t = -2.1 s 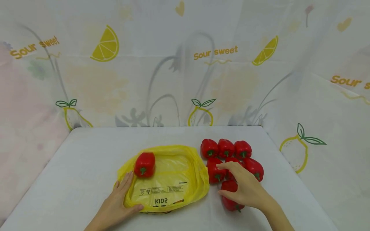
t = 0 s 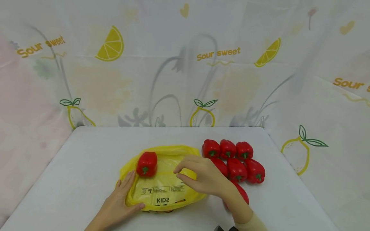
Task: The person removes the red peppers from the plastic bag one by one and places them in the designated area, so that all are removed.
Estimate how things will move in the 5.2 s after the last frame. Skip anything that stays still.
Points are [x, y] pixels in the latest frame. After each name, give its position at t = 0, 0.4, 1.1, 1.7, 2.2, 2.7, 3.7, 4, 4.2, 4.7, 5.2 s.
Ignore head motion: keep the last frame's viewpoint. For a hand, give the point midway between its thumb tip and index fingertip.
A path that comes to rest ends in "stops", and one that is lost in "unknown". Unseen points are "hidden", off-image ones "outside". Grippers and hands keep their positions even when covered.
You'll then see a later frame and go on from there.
red bell pepper: [147, 164] [147, 164] [147, 164] [147, 164] [147, 164] [146, 164] [153, 176] [155, 177] [156, 177] [161, 174] [178, 171]
right hand: [174, 176] [164, 174] [154, 170] [147, 164] [143, 162] [137, 162] [143, 176] [145, 176] [146, 177] [153, 175] [170, 173]

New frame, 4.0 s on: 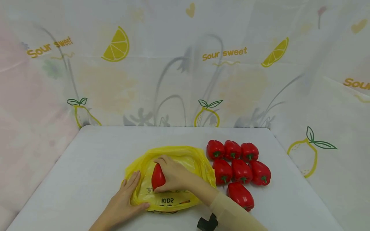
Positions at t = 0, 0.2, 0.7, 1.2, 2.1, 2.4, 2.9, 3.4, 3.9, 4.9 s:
red bell pepper: [160, 177] [160, 177] [166, 175] [183, 172] [214, 169] [225, 170] [245, 173] [264, 178] [268, 189] [261, 196]
right hand: [150, 176] [150, 176] [157, 175] [174, 173] [205, 171] [216, 172] [237, 174] [255, 178] [258, 189] [250, 199]

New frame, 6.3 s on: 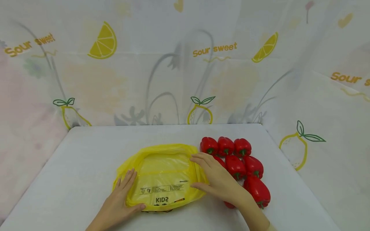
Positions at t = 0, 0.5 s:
right hand: [187, 172] [169, 156]

